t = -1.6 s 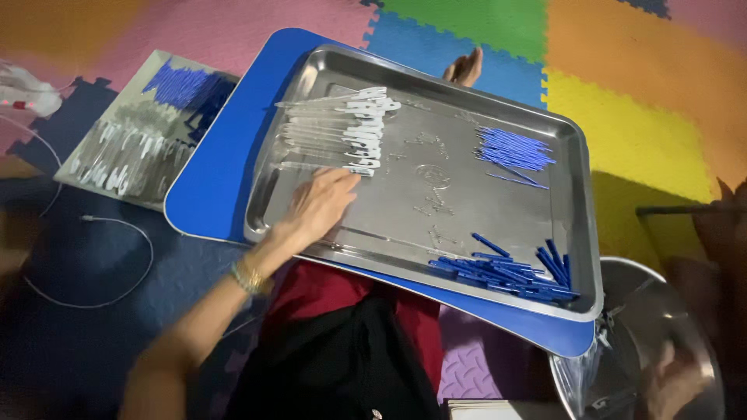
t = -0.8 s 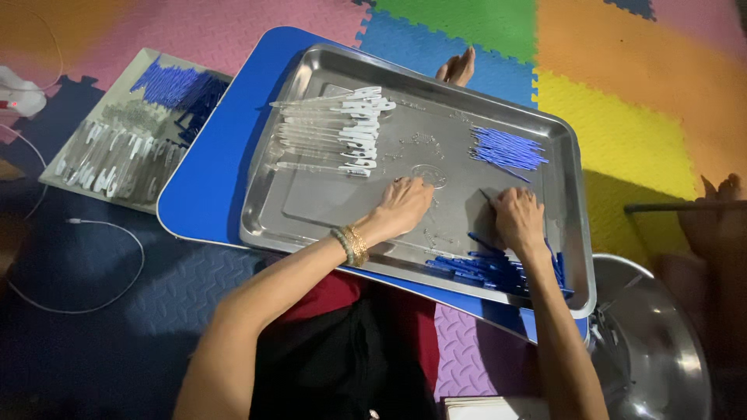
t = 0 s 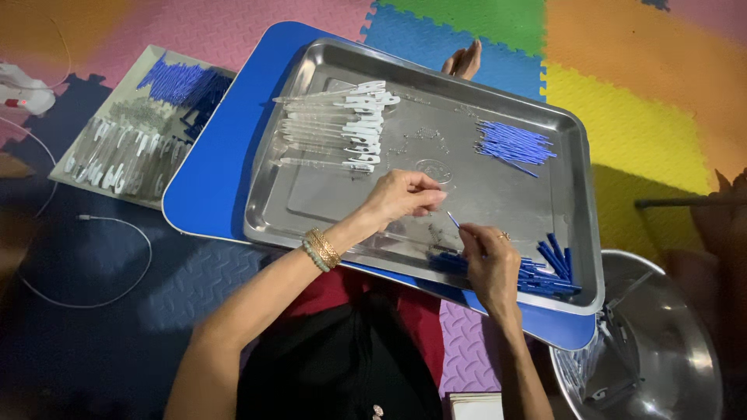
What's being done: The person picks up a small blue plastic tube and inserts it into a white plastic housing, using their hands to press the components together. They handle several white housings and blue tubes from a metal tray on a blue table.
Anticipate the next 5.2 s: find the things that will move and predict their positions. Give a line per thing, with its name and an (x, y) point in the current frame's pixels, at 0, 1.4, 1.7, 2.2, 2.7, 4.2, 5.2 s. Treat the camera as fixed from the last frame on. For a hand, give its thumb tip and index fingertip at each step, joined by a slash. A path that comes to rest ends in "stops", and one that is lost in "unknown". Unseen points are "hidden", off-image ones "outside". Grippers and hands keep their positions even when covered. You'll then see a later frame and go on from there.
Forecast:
thin blue pen refill: (459, 226) (485, 202) (474, 213) (452, 231) (449, 229) (444, 230) hidden
clear pen barrel with white clip: (330, 165) (330, 165) (330, 165) (330, 165) (330, 165) (382, 217) (413, 233)
left hand: (442, 196)/(441, 190) (456, 217)/(467, 212) (439, 197)/(444, 194) (437, 200)/(443, 197) (438, 208)/(446, 202) (388, 226)/(400, 212) (424, 238)/(440, 218)
right hand: (462, 233)/(461, 225) (471, 202)/(467, 214) (472, 227)/(470, 216) (457, 242)/(456, 235) (456, 244)/(457, 222) (470, 242)/(455, 235) (489, 243)/(490, 237)

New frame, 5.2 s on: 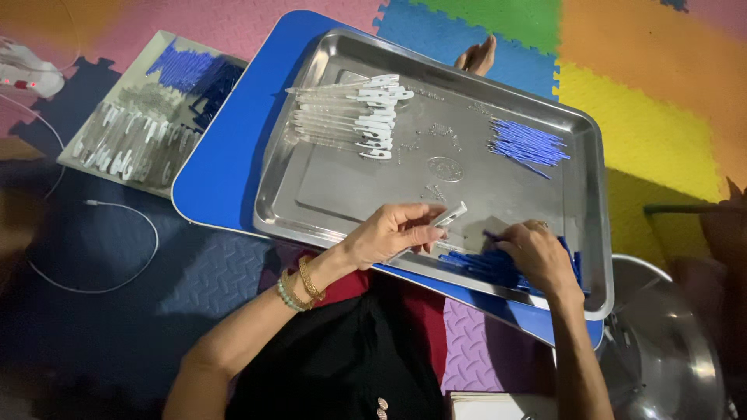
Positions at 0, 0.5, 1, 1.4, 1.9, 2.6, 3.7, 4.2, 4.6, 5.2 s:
clear pen barrel with white clip: (427, 231) (429, 243) (429, 260) (425, 261) (425, 261) (440, 266) (455, 247) (574, 288) hidden hidden
dark blue plastic plunger tube: (496, 238) (501, 235) (491, 252) (497, 244) (488, 251) (496, 244) (497, 243) hidden hidden hidden
left hand: (436, 236)/(452, 217) (440, 250)/(464, 226) (441, 265)/(470, 244) (436, 262)/(465, 238) (431, 263)/(459, 245) (446, 281)/(465, 251) (461, 254)/(475, 241) (479, 282)/(490, 251) (376, 182)/(374, 173) (402, 190)/(405, 188)
right hand: (498, 243)/(499, 237) (516, 247)/(513, 235) (504, 256)/(500, 243) (512, 238)/(503, 236) (495, 249)/(489, 245) (501, 238)/(496, 227) (503, 244)/(500, 231) (595, 288)/(576, 281) (675, 353)/(690, 365) (532, 181)/(541, 167)

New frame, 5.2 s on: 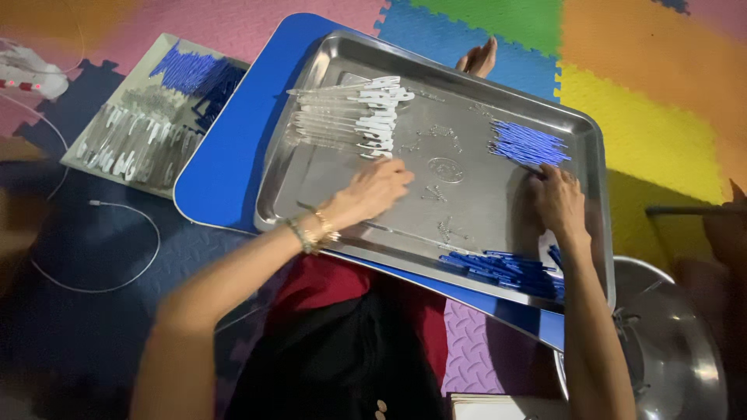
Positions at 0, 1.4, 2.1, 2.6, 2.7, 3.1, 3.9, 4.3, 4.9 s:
thin blue pen refill: (532, 169) (458, 222) (471, 213) (462, 220) (461, 221) (467, 224) (458, 246) (461, 251) hidden
clear pen barrel with white clip: hidden (347, 148) (353, 156) (356, 161) (367, 173) (389, 247) (398, 225) (405, 233) (421, 202)
left hand: (403, 190)/(406, 188) (449, 184)/(452, 186) (402, 176)/(406, 164) (359, 162)/(366, 158) (366, 172)/(377, 169) (405, 258)/(408, 233) (400, 227)/(404, 224) (406, 239)/(415, 232) (425, 212)/(437, 204)
right hand: (534, 182)/(543, 168) (472, 255)/(472, 249) (475, 243)/(468, 238) (474, 247)/(472, 241) (473, 247)/(472, 240) (484, 252)/(482, 247) (490, 273)/(485, 261) (495, 275)/(482, 256) (470, 249)/(469, 240)

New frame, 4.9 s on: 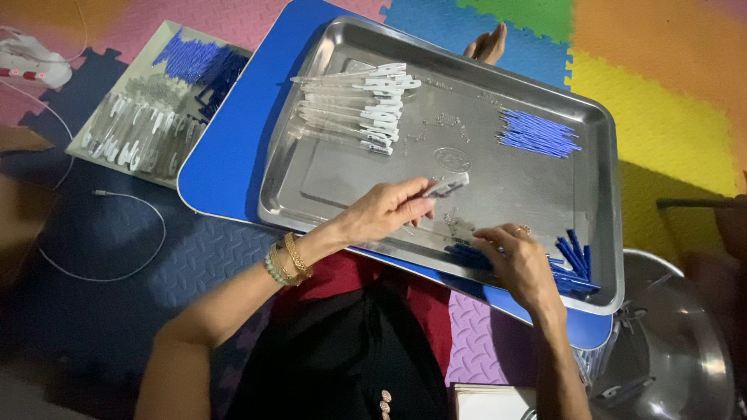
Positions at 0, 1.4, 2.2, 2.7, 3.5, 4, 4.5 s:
clear pen barrel with white clip: (427, 195) (432, 220) (441, 235) (446, 234) stops
dark blue plastic plunger tube: (481, 243) (486, 245) (514, 244) stops
left hand: (431, 205)/(443, 197) (460, 237)/(456, 234) (457, 251)/(474, 227) (460, 249)/(468, 234) stops
right hand: (476, 243)/(475, 234) (483, 251)/(486, 237) (533, 249)/(530, 241) (527, 247)/(533, 233) (519, 246)/(524, 238) stops

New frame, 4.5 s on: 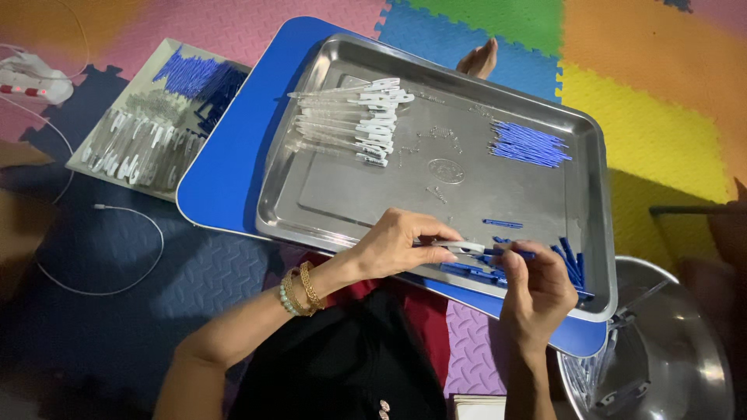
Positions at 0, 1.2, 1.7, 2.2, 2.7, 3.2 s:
clear pen barrel with white clip: (441, 244) (441, 242) (455, 250) (457, 247) (459, 245) hidden
dark blue plastic plunger tube: (508, 253) (487, 246) (501, 248) (500, 243) (504, 241) hidden
left hand: (454, 259)/(463, 242) (454, 256)/(462, 239) (460, 249)/(469, 243) (468, 244)/(465, 262) (468, 245)/(454, 268) (401, 180)/(399, 187)
right hand: (511, 252)/(514, 246) (494, 258)/(492, 232) (500, 256)/(498, 231) (505, 260)/(503, 238) (509, 260)/(507, 233) (717, 334)/(691, 341)

